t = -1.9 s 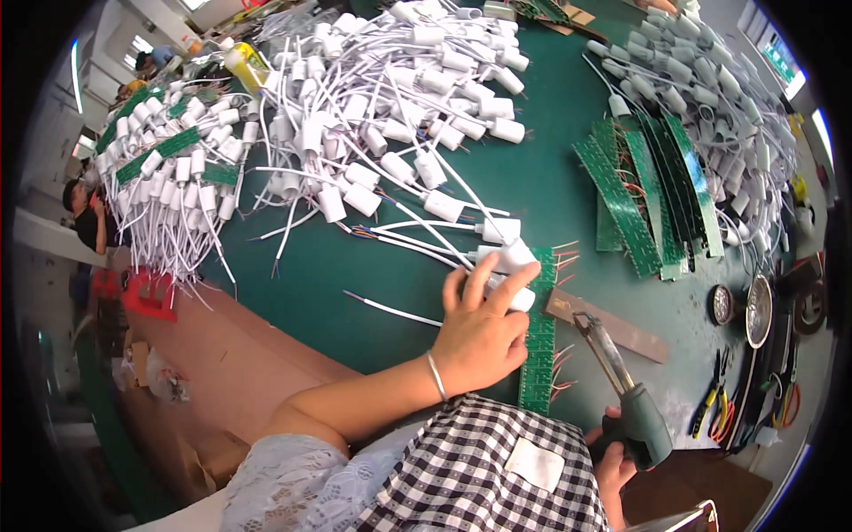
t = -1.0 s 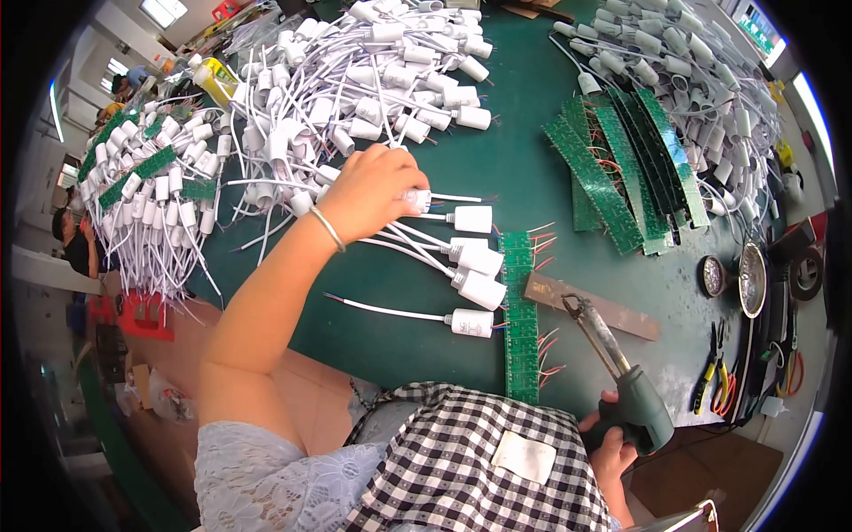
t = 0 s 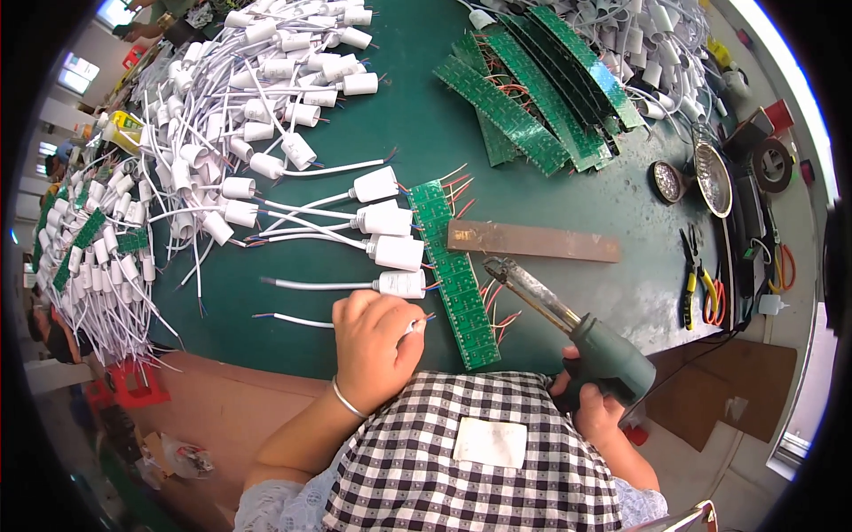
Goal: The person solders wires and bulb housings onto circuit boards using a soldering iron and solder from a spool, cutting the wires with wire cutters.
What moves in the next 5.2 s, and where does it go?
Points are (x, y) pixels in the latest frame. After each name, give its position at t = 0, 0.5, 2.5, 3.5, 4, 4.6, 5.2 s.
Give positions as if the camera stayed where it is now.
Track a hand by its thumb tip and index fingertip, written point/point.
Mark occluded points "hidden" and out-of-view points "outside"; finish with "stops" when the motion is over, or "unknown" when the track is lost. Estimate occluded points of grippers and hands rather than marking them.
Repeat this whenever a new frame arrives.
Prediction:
green soldering gun: (592, 339) (567, 366) (567, 358) (563, 360) (558, 359) (714, 315) (722, 313)
white bulb housing with wire: (403, 327) (420, 313) hidden (419, 301) (402, 298) (396, 297) (419, 296)
left hand: (419, 331)/(419, 325) (425, 313)/(428, 312) unknown
right hand: (585, 390)/(581, 345) (561, 404)/(555, 375) (557, 403)/(553, 375) (557, 402)/(553, 379) (553, 405)/(550, 380) (687, 348)/(690, 319) (692, 353)/(691, 314)

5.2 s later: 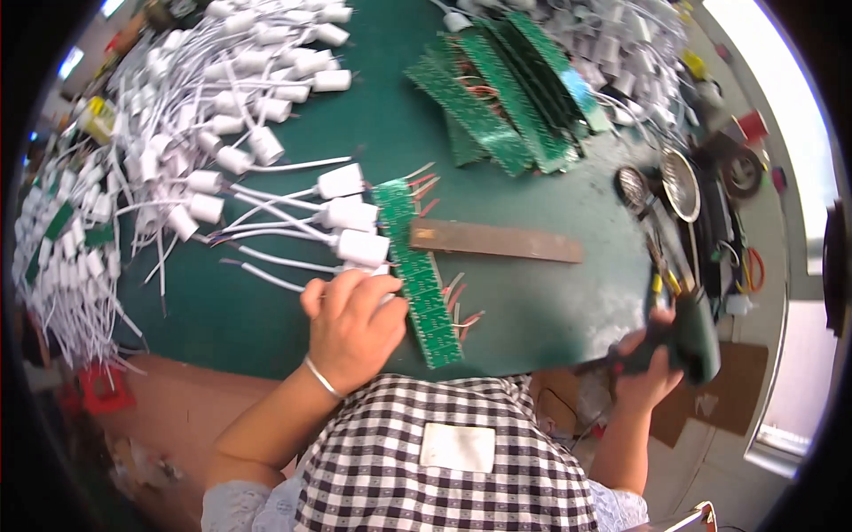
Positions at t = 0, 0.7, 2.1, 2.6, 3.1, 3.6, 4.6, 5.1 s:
green soldering gun: (690, 313) (528, 376) (565, 341) (573, 346) (559, 352) (559, 358) (548, 382) (532, 379)
white bulb housing with wire: (205, 207) (205, 207) (196, 189) (326, 361) (380, 354) (400, 335) stops
left hand: (393, 316)/(397, 310) (397, 319)/(403, 313) (205, 225)/(215, 206) (332, 339)/(331, 324) (391, 344)/(390, 334) (400, 329)/(402, 323) stops
right hand: (661, 351)/(658, 314) (513, 411)/(514, 384) (557, 383)/(544, 338) (555, 390)/(540, 344) (549, 398)/(532, 345) (540, 400)/(529, 351) (538, 419)/(533, 389) (519, 417)/(517, 391)

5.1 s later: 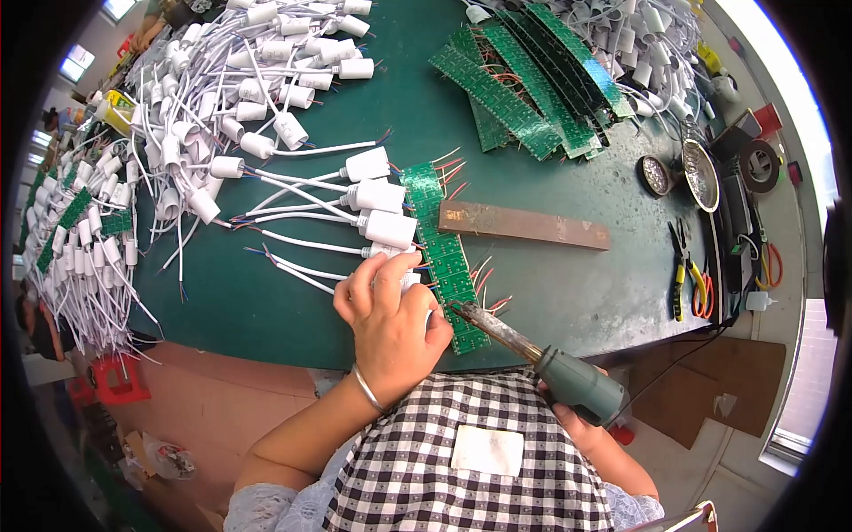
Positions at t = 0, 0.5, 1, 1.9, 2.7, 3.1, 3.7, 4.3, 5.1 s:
green soldering gun: (558, 370) (577, 367) (560, 367) (591, 355) (540, 277) (618, 282) (622, 307) (606, 330) (629, 340)
white bulb housing with wire: (431, 314) (433, 315) (431, 315) (434, 314) (425, 307) (420, 303) (430, 263) stops
white bulb housing with wire: (290, 130) (290, 130) (290, 130) (290, 130) (290, 130) (290, 130) (310, 139) (403, 336) (410, 324)
left hand: (428, 312)/(425, 311) (429, 312)/(426, 312) (429, 312)/(426, 313) (433, 307)/(427, 307) (442, 295)/(433, 289) (423, 286)/(418, 263) (315, 162)/(326, 133) (420, 341)/(418, 334) (449, 255)/(458, 249)
right hand: (543, 409)/(543, 382) (550, 408)/(550, 384) (544, 407)/(547, 375) (582, 398)/(562, 357) (566, 321)/(518, 302) (628, 326)/(598, 290) (631, 352)/(598, 314) (617, 377)/(576, 339) (626, 388)/(588, 353)

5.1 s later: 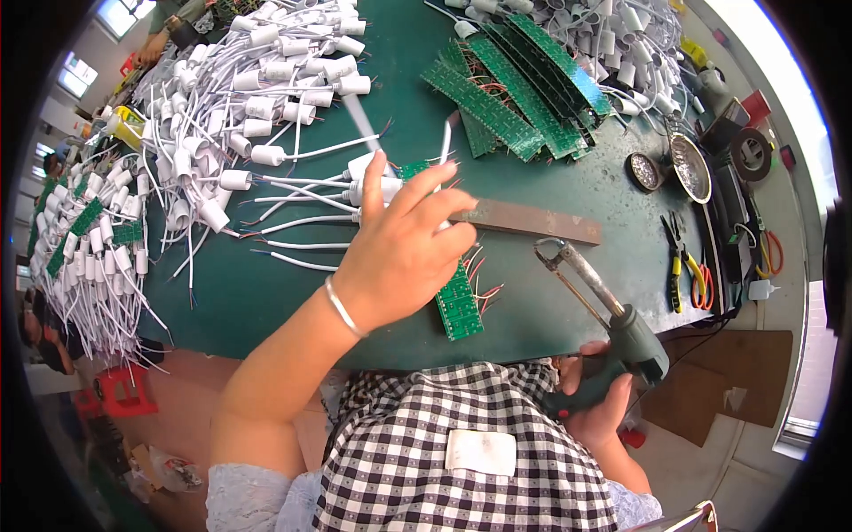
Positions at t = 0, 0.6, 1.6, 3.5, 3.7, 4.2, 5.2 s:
green soldering gun: (628, 332) (597, 349) (565, 378) (561, 371) (593, 353) (609, 328) (628, 346)
white bulb housing with wire: (414, 323) (419, 313) (422, 323) (425, 318) (426, 315) (424, 309) (417, 295)
white bulb housing with wire: (268, 154) (268, 154) (268, 154) (268, 154) (268, 154) (268, 154) (180, 95)
left hand: (447, 253)/(455, 246) (420, 321)/(417, 309) (429, 321)/(430, 321) (439, 319)/(430, 322) (439, 317)/(430, 321) (449, 315)/(440, 311) (200, 102)/(179, 99)
right hand: (628, 380)/(590, 348) (603, 398)/(567, 359) (552, 407)/(559, 374) (550, 404)/(550, 376) (577, 397)/(569, 358) (602, 371)/(583, 339) (623, 390)/(598, 350)

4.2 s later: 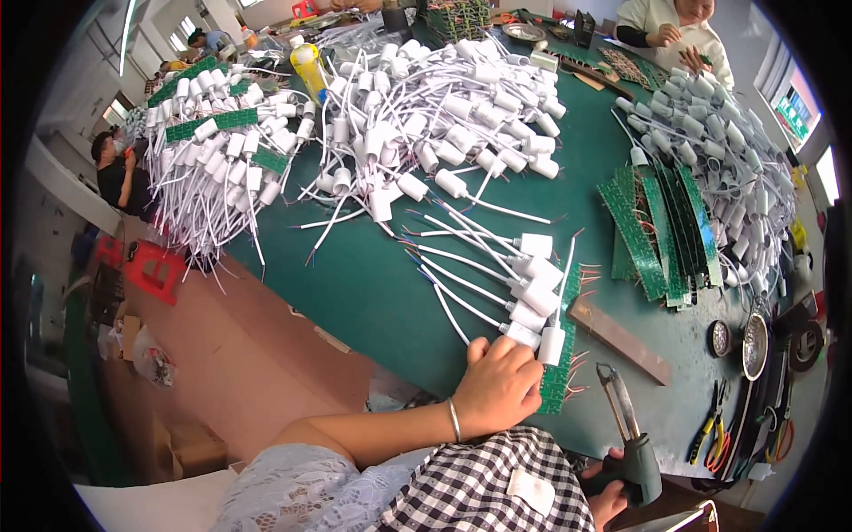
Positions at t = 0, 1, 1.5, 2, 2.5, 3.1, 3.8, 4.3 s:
green soldering gun: (636, 452) (647, 469) (642, 465) (644, 481) (620, 484) (577, 483) stops
white bulb housing with wire: (451, 184) (417, 89) (456, 411) (500, 400) (489, 388) hidden hidden hidden
left hand: (533, 389)/(529, 384) (434, 108)/(412, 90) (454, 411)/(473, 401) (508, 411)/(520, 390) (510, 406)/(514, 402) (509, 398)/(510, 399) stops
right hand: (617, 483)/(611, 454) (630, 500)/(622, 465) (632, 493)/(621, 461) (626, 507)/(619, 475) (607, 514)/(594, 478) (556, 505)/(569, 484) stops

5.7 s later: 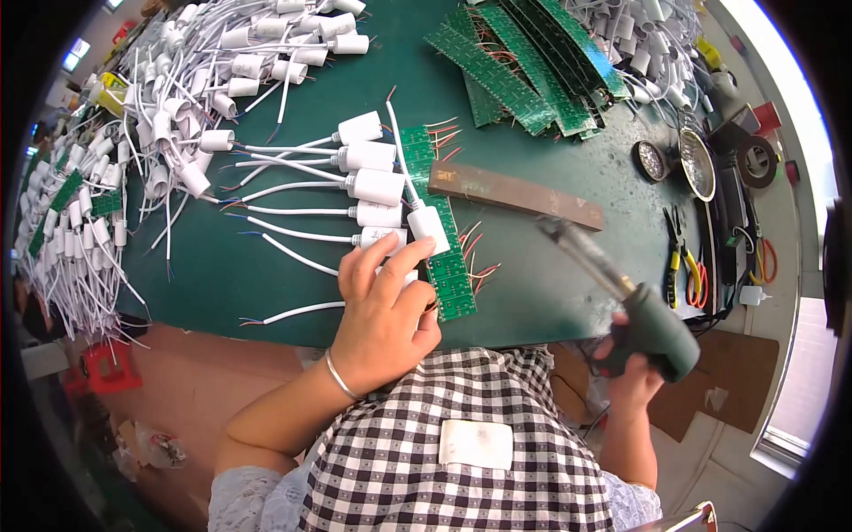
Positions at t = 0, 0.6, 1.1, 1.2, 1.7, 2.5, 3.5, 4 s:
green soldering gun: (643, 310) (563, 368) (558, 366) (557, 367) (589, 358) (605, 147) (656, 209) (649, 199)
green circuit board strip: (445, 222) (445, 222) (445, 222) (445, 222) (445, 222) (445, 222) (463, 215) (306, 285)
white bulb housing with wire: (427, 230) (427, 230) (427, 230) (427, 230) (427, 230) (427, 230) (427, 230) (301, 369)
white bulb housing with wire: hidden (416, 317) (421, 319) (421, 320) (420, 319) (425, 310) (435, 303) (385, 364)
rusty flat metal bar: (518, 194) (518, 194) (518, 194) (518, 194) (518, 194) (499, 155) (524, 171) (524, 171)
left hand: (421, 312)/(421, 309) (416, 313)/(419, 311) (417, 313)/(420, 313) (417, 313)/(419, 313) (416, 312)/(419, 312) (424, 310)/(419, 309) (423, 162)/(399, 154) (189, 269)/(168, 233)
right hand: (641, 361)/(641, 308) (562, 401)/(553, 382) (550, 400)/(545, 382) (547, 401)/(545, 382) (584, 396)/(573, 363) (623, 187)/(591, 146) (664, 254)/(636, 198) (656, 243)/(623, 183)

